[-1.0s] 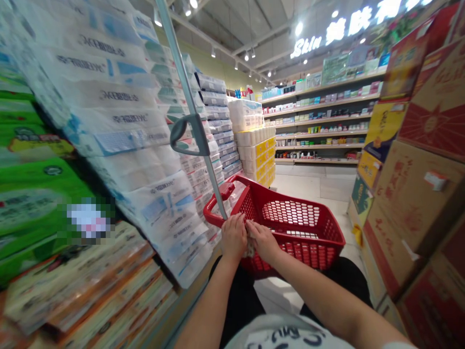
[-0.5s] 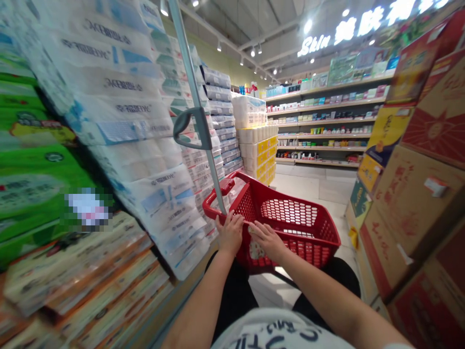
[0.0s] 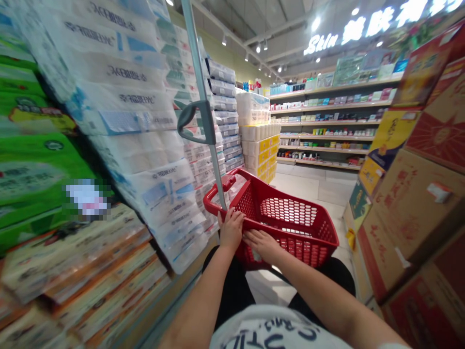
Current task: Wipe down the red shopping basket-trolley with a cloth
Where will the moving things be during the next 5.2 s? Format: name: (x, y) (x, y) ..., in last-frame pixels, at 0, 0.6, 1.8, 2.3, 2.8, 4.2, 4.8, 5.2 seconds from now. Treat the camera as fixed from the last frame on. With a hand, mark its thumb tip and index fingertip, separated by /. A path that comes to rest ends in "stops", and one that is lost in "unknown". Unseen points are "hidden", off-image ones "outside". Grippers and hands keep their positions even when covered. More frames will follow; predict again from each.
pale patterned cloth: (256, 253) (253, 251) (253, 249) (255, 247) (253, 242) (253, 244) (263, 228) (274, 247)
right hand: (251, 247)/(242, 239) (253, 241)/(245, 235) (253, 246)/(249, 242) (254, 245)/(252, 241) (253, 243)/(250, 239) (252, 227)/(249, 220) (266, 230)/(260, 224) (276, 235)/(269, 223)

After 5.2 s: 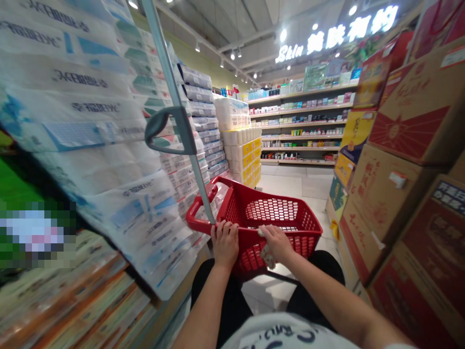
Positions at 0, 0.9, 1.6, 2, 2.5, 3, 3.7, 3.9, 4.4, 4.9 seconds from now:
red shopping basket-trolley: (258, 226) (255, 217) (244, 220) (243, 219) (252, 216) (256, 214) (263, 214) (262, 213) (258, 215) (257, 214)
pale patterned cloth: (267, 252) (276, 242) (260, 251) (241, 243) (256, 241) (268, 237) (270, 233) (280, 228) (291, 241) (277, 236)
left hand: (236, 231)/(237, 224) (238, 221)/(240, 215) (221, 217)/(222, 218) (227, 219)/(227, 219) (242, 217)/(242, 218) (247, 215)/(248, 216) (251, 217)/(253, 216) (252, 216)/(254, 216) (247, 216)/(248, 217) (246, 216)/(247, 217)
right hand: (267, 239)/(258, 228) (277, 230)/(266, 221) (260, 235)/(249, 226) (250, 232)/(240, 220) (261, 224)/(252, 216) (274, 224)/(263, 214) (280, 224)/(271, 216) (285, 224)/(276, 216) (296, 227)/(287, 218) (287, 226)/(276, 217)

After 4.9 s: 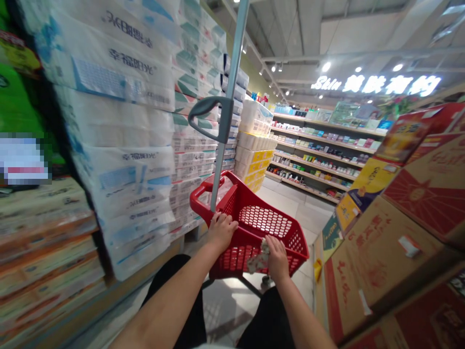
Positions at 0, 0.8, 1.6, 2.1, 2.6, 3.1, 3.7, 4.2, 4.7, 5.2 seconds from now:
red shopping basket-trolley: (248, 228) (247, 226) (246, 224) (245, 225) (246, 228) (243, 228) (242, 221) (239, 218) stops
pale patterned cloth: (260, 258) (269, 252) (252, 248) (253, 278) (242, 256) (246, 261) (250, 248) (244, 250) (249, 253) (250, 254)
left hand: (236, 226)/(237, 226) (235, 225)/(236, 226) (233, 223)/(234, 224) (233, 224)/(233, 224) (239, 232)/(235, 231) (253, 236)/(246, 238) (243, 237)/(252, 226) (238, 235)/(249, 225) (237, 238)/(247, 227) (235, 238)/(246, 226)
right hand: (274, 252)/(266, 237) (276, 255)/(271, 238) (262, 255)/(251, 240) (260, 259)/(251, 248) (258, 245)/(257, 244) (251, 261)/(248, 249) (251, 248)/(247, 243) (246, 248)/(244, 243) (251, 252)/(248, 246) (253, 254)/(251, 249)

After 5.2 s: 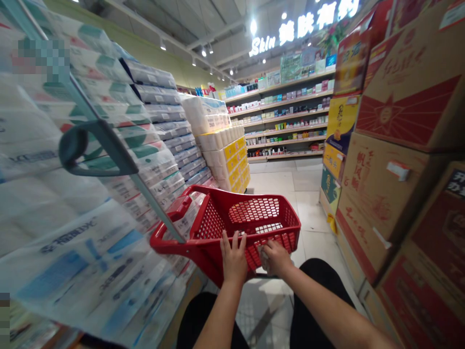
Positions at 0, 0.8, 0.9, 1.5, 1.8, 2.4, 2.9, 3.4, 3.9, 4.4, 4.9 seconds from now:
pale patterned cloth: (264, 257) (266, 251) (268, 253) (271, 252) (271, 248) (277, 244) (280, 247) (269, 250) (268, 252) (270, 258) (270, 258)
right hand: (266, 255)/(262, 252) (271, 254)/(267, 247) (274, 258)/(268, 248) (277, 259)/(269, 248) (277, 253)/(269, 245) (279, 241)/(273, 237) (284, 245)/(277, 241) (273, 261)/(269, 250) (273, 265)/(268, 249) stops

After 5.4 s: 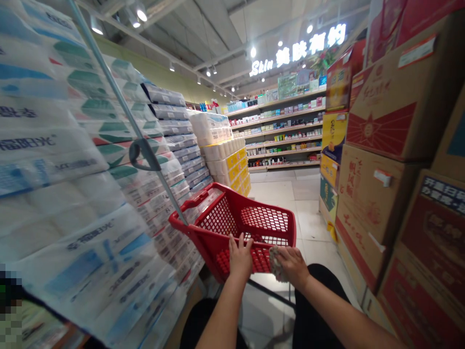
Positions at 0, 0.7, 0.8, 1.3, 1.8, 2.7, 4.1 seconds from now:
pale patterned cloth: (277, 265) (278, 273) (279, 273) (281, 273) (282, 262) (276, 280) (279, 275)
left hand: (248, 253)/(251, 239) (245, 255)/(248, 241) (245, 255)/(248, 241) (245, 255)/(247, 241) (244, 256)/(246, 243) (253, 264)/(257, 254) (267, 269)/(273, 262)
right hand: (276, 267)/(273, 257) (280, 272)/(276, 266) (285, 282)/(279, 270) (287, 267)/(280, 261) (290, 260)/(282, 251) (277, 271)/(269, 268) (279, 269)/(273, 268)

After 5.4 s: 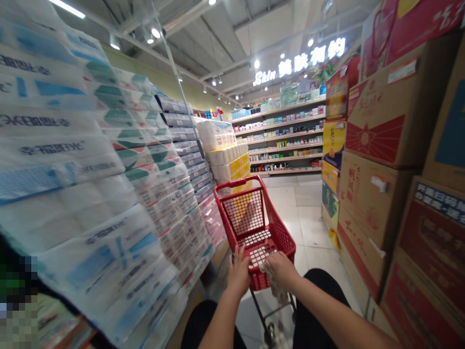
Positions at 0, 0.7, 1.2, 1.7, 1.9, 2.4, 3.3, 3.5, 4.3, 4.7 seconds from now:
pale patterned cloth: (272, 278) (284, 267) (285, 270) (272, 270) (265, 266) (260, 278) (269, 300) (268, 296) (252, 272) (255, 266)
left hand: (246, 269)/(252, 265) (257, 267)/(258, 271) (256, 267)/(256, 272) (257, 266)/(257, 269) (255, 264)/(256, 269) (250, 260)/(254, 264) (248, 260)/(252, 266) (247, 260)/(252, 266) (243, 262)/(247, 265) (239, 261)/(244, 259)
right hand: (266, 265)/(267, 269) (281, 252)/(281, 259) (281, 253)/(278, 256) (272, 262)/(269, 259) (264, 272)/(258, 268) (258, 288)/(249, 278) (257, 294)/(253, 290) (254, 282)/(251, 284) (255, 276)/(247, 269) (255, 273)/(249, 268)

